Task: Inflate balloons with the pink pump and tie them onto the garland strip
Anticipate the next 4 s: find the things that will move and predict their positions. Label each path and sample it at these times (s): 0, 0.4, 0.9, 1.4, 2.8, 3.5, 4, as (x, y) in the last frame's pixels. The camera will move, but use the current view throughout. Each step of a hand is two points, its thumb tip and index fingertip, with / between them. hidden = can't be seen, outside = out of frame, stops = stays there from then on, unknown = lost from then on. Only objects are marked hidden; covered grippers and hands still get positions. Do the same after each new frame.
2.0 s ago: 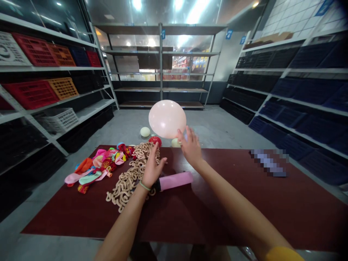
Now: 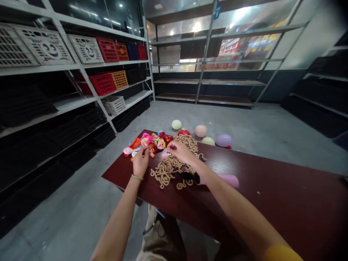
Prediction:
light pink balloon: (165, 154) (199, 144) (202, 142) (196, 141) (185, 138) (182, 145) (166, 143)
pink hand pump: (219, 180) (219, 180) (219, 180) (212, 182) (217, 163) (213, 164) (202, 165)
left hand: (150, 149)/(151, 148) (188, 144)/(198, 152) (205, 141)/(204, 141) (201, 145)/(196, 139) (191, 141)/(186, 137) (188, 141)/(193, 143) (171, 139)/(173, 144)
right hand: (168, 149)/(167, 149) (198, 144)/(196, 143) (217, 156)/(213, 153) (212, 187)/(208, 175) (217, 170)/(218, 160) (215, 173)/(212, 158) (208, 176)/(206, 163)

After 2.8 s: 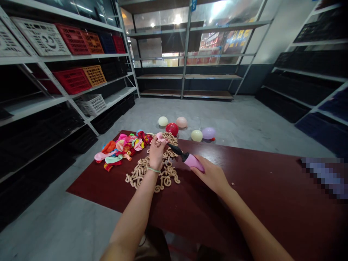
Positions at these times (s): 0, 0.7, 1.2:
light pink balloon: (160, 137) (157, 145) (139, 145)
pink hand pump: (191, 161) (186, 162) (177, 164)
left hand: (166, 140)/(162, 136) (162, 140)/(168, 141) (144, 140)/(147, 144)
right hand: (193, 167)/(194, 156) (191, 170)/(188, 155) (185, 174)/(183, 161)

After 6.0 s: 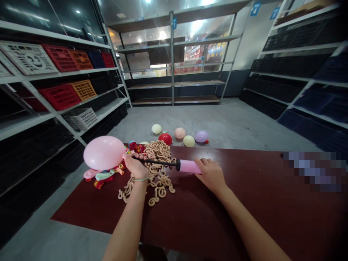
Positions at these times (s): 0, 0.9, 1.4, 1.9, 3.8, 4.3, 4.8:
light pink balloon: (104, 153) (112, 147) (104, 160) (131, 136) (94, 171) (112, 154) (125, 143)
pink hand pump: (187, 166) (181, 169) (189, 164) (175, 170) (182, 167) (178, 176) (164, 175)
left hand: (131, 152)/(133, 156) (135, 152)/(140, 156) (130, 152)/(135, 155) (148, 151)/(151, 156) (133, 154)/(136, 157) unknown
right hand: (198, 170)/(196, 161) (191, 176)/(189, 165) (200, 168)/(198, 158) (185, 179)/(183, 167) (193, 172)/(191, 162) (190, 189)/(186, 173) (171, 189)/(175, 174)

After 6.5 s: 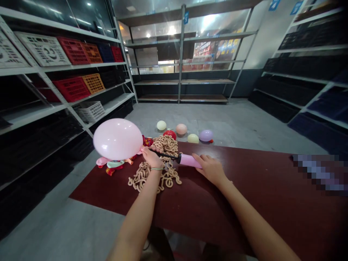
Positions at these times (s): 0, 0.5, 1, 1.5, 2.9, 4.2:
light pink balloon: (118, 139) (141, 125) (115, 164) (121, 118) (129, 107) (139, 133)
left hand: (147, 146)/(151, 149) (154, 146)/(161, 150) (150, 146)/(156, 150) (144, 137)/(148, 141) (152, 121)/(157, 129) (165, 137)/(169, 136)
right hand: (198, 166)/(194, 155) (191, 171)/(190, 159) (191, 171)/(190, 160) (192, 172)/(190, 160) (192, 167)/(193, 156) (196, 167)/(195, 158)

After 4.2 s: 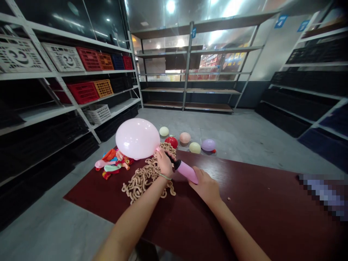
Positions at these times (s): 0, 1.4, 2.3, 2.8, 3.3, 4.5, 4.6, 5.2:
light pink balloon: (138, 138) (120, 153) (123, 138) (115, 148) (114, 122) (123, 138) (119, 134) (137, 131)
pink hand pump: (185, 170) (181, 174) (179, 173) (181, 172) (177, 171) (180, 170) (179, 169) (182, 170)
left hand: (163, 145)/(167, 144) (151, 150)/(157, 156) (153, 149)/(157, 154) (146, 148)/(152, 154) (139, 137)/(143, 142) (160, 145)/(164, 150) (152, 138)/(156, 143) (159, 147)/(165, 153)

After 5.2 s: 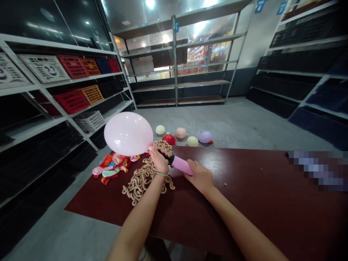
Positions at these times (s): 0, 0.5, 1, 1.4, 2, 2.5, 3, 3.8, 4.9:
light pink balloon: (128, 133) (107, 132) (122, 129) (167, 121) (197, 139) (211, 140) (202, 129) (173, 132) (193, 140)
pink hand pump: (181, 165) (184, 163) (182, 171) (180, 170) (188, 171) stops
left hand: (153, 146)/(159, 150) (142, 148)/(146, 151) (145, 145)/(150, 150) (164, 149)/(167, 159) (184, 167)/(182, 169) (186, 163)/(184, 172) (179, 156)/(180, 162) (160, 148)/(161, 150) (176, 156)/(175, 156)
right hand: (187, 173)/(187, 162) (190, 169)/(191, 159) (186, 175)/(185, 161) (188, 169)/(185, 161) (188, 164)/(179, 158) (198, 165)/(190, 155) (189, 161)/(179, 153) (177, 160)/(179, 161) (174, 145)/(176, 147)

